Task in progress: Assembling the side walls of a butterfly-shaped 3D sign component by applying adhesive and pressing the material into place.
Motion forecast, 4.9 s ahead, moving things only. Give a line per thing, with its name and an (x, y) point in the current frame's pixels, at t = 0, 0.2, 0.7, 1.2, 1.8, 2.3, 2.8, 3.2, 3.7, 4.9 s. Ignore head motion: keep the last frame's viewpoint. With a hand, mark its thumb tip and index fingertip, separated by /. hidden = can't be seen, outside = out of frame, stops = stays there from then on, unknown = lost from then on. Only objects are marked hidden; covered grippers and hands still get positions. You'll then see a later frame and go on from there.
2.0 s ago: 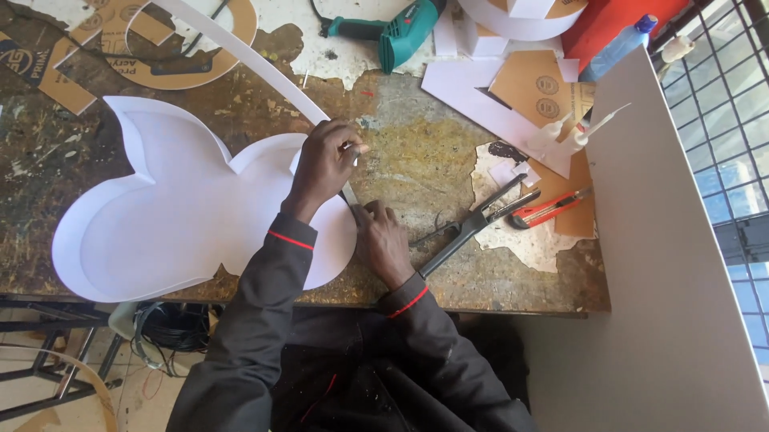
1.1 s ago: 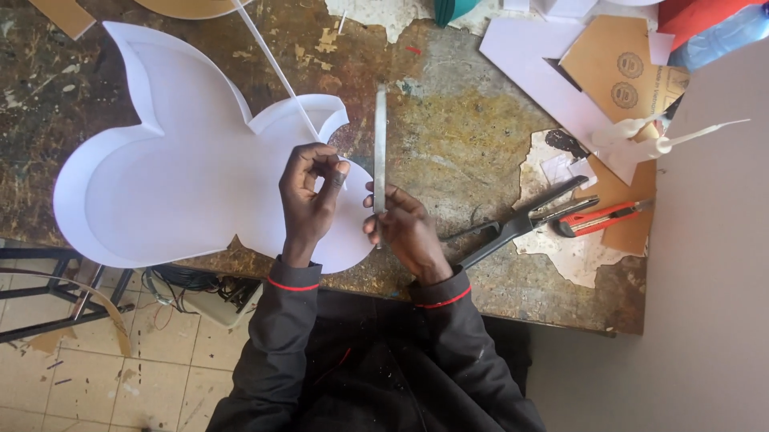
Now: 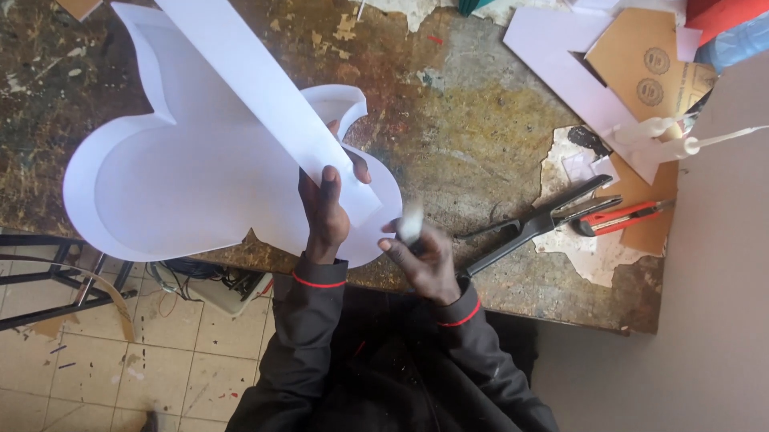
long white plastic strip: (264, 90) (270, 103) (264, 118) (262, 115) (241, 86) (277, 94) (276, 116) (274, 122) (274, 129) (268, 122)
flat metal file: (411, 224) (340, 288) (382, 238) (337, 283) (429, 179) (360, 205) (348, 213) (336, 212) (322, 219) (319, 229)
left hand: (329, 175)/(337, 125) (335, 213)/(340, 130) (296, 203)/(328, 132) (263, 190)/(321, 123) (269, 148)/(306, 123) (301, 128)/(313, 141) (294, 140)/(308, 135) (297, 150)/(303, 138) (283, 154)/(300, 153) (277, 154)/(297, 137)
right hand: (383, 242)/(386, 230) (361, 256)/(353, 233) (407, 223)/(404, 199) (368, 238)/(359, 205) (412, 228)/(417, 191) (379, 241)/(359, 223) (371, 255)/(358, 225) (361, 251)/(345, 220) (339, 264)/(333, 226) (332, 255)/(321, 223)

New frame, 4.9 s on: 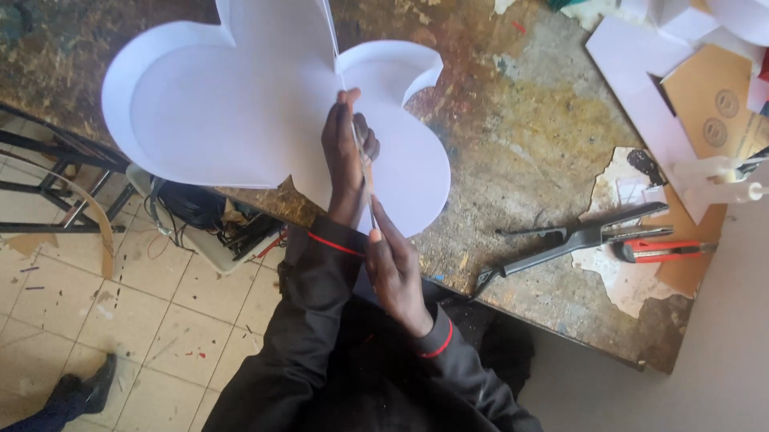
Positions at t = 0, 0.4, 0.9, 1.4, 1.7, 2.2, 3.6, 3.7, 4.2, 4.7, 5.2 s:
long white plastic strip: (338, 62) (336, 64) (323, 54) (319, 40) (321, 49) (319, 59) (319, 49) (308, 43) (316, 59) (317, 64) (315, 69)
flat metal file: (368, 186) (366, 177) (365, 186) (360, 150) (363, 155) (364, 173) (361, 173) (366, 190) stops
left hand: (340, 98)/(359, 88) (344, 96)/(357, 90) (339, 97)/(346, 93) (336, 85)/(343, 87) (343, 94)/(344, 94) (341, 101)/(349, 100) stops
right hand: (376, 216)/(370, 181) (376, 221)/(369, 187) (372, 179)/(366, 145) (373, 215)/(366, 181) (371, 205)/(365, 170) (373, 212)/(367, 176) (371, 213)/(366, 177) (377, 237)/(370, 202) (385, 215)/(374, 184) (388, 219)/(375, 189) (392, 228)/(380, 195)

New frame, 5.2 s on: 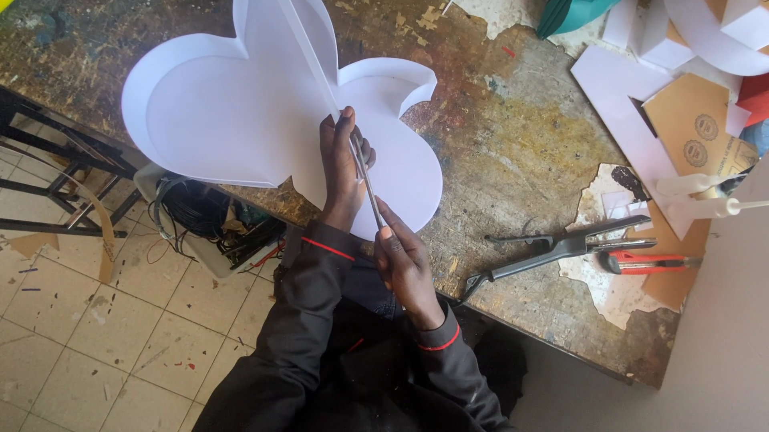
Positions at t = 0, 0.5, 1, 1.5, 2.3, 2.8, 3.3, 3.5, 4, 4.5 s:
long white plastic strip: (322, 82) (320, 79) (323, 68) (309, 50) (316, 56) (314, 63) (319, 62) (325, 65) (321, 52) (319, 58)
flat metal file: (368, 190) (367, 190) (354, 149) (359, 183) (358, 167) (363, 194) (361, 183) (363, 174) (369, 200) (366, 191)
left hand: (349, 107)/(349, 112) (351, 109)/(326, 99) (352, 108)/(334, 91) (346, 119)/(334, 101) (342, 115)/(329, 100) (350, 124)/(337, 109) (350, 117)/(336, 100) stops
right hand: (386, 229)/(376, 199) (379, 221)/(372, 194) (365, 216)/(362, 186) (364, 222)/(361, 190) (368, 205)/(364, 175) (368, 202)/(365, 169) (367, 225)/(367, 193) (371, 204)/(369, 174) (380, 234)/(371, 207) (374, 236)/(372, 204)

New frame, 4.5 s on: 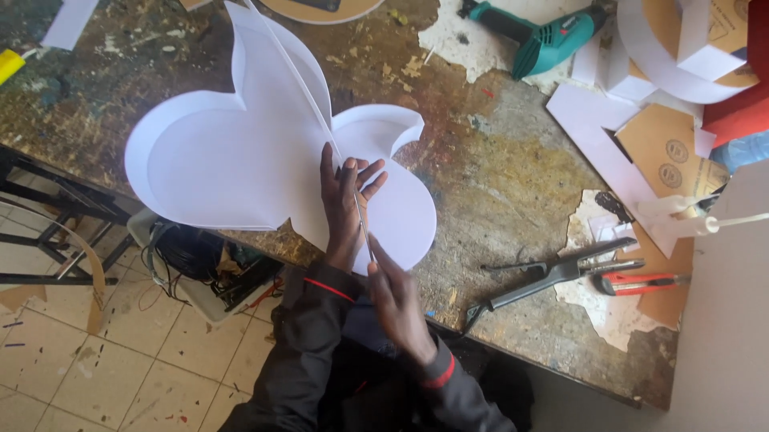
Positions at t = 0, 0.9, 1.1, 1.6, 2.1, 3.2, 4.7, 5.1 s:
long white plastic strip: (315, 108) (314, 116) (314, 112) (311, 107) (312, 114) (314, 117) (323, 129) (316, 161)
flat metal file: (364, 230) (357, 211) (365, 224) (356, 213) (358, 212) (361, 232) (354, 243) (395, 252)
left hand: (349, 160)/(327, 145) (336, 156)/(322, 141) (335, 159)/(322, 144) (338, 160)/(324, 143) (337, 158)/(321, 144) (342, 161)/(325, 146) (330, 166)/(319, 139) (318, 189)/(329, 165)
right hand: (374, 274)/(370, 243) (367, 242)/(360, 211) (373, 259)/(366, 226) (372, 273)/(366, 241) (371, 250)/(362, 220) (364, 229)/(358, 197) (370, 304)/(364, 264) (415, 294)/(403, 259)

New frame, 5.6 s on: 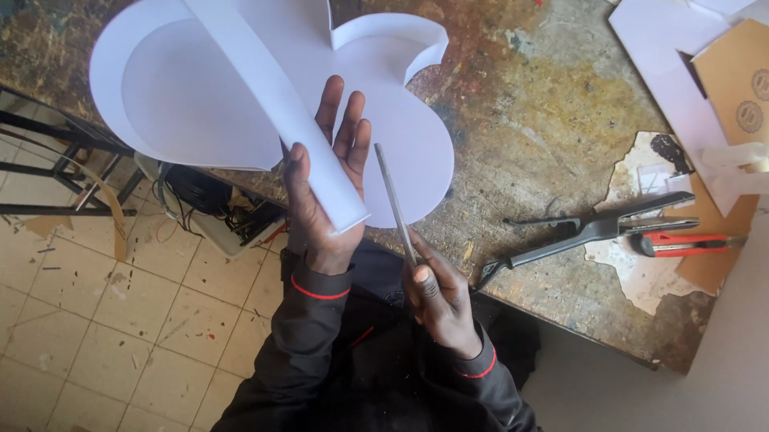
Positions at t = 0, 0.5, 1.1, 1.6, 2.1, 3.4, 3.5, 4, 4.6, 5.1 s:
long white plastic strip: (279, 106) (308, 117) (273, 113) (265, 110) (282, 106) (247, 107) (241, 106) (248, 117) (266, 119) (263, 114)
flat metal file: (396, 214) (390, 218) (336, 206) (311, 169) (336, 183) (331, 197) (323, 194) (306, 170) (315, 175) (332, 177)
left hand: (306, 146)/(312, 93) (325, 132)/(292, 100) (269, 138)/(293, 92) (280, 157)/(229, 106) (303, 150)/(242, 98) (248, 135)/(305, 98) (242, 135)/(296, 105) (242, 137)/(266, 90) (271, 139)/(272, 95) (279, 140)/(280, 99)
right hand: (420, 271)/(407, 226) (413, 262)/(396, 226) (360, 274)/(356, 227) (340, 254)/(334, 212) (354, 260)/(350, 218) (353, 263)/(350, 221) (348, 259)/(344, 217) (337, 245)/(328, 200) (353, 253)/(339, 211) (359, 256)/(353, 214)

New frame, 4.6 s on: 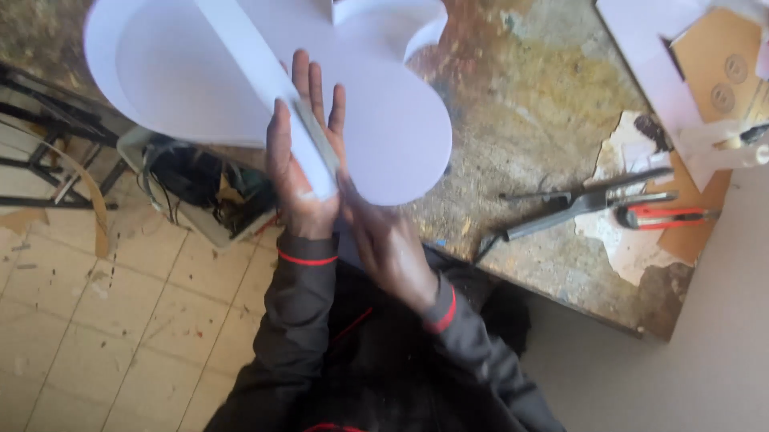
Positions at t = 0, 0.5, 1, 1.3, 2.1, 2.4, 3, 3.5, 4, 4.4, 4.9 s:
long white plastic strip: (272, 86) (268, 82) (269, 55) (262, 65) (280, 67) (270, 67) (255, 57) (277, 67) (278, 66) (313, 70) (334, 55)
flat metal file: (320, 144) (335, 148) (338, 159) (404, 165) (433, 179) (419, 176) (423, 187) (367, 176) (337, 125) (366, 129) (383, 158)
left hand: (277, 105)/(277, 63) (284, 107)/(283, 70) (306, 101)/(308, 65) (312, 119)/(307, 69) (372, 154)/(358, 83) (301, 112)/(322, 92) (275, 76)/(299, 83) (321, 99)/(327, 99) (276, 105)/(323, 63) (309, 113)/(340, 67) (342, 110)/(368, 75)
right hand: (357, 223)/(343, 179) (362, 227)/(356, 185) (361, 229)/(358, 184) (427, 238)/(420, 197) (452, 224)/(438, 185) (439, 232)/(427, 194) (445, 245)/(436, 200) (393, 241)/(390, 197) (360, 204)/(358, 160) (384, 206)/(379, 167) (398, 226)/(396, 191)

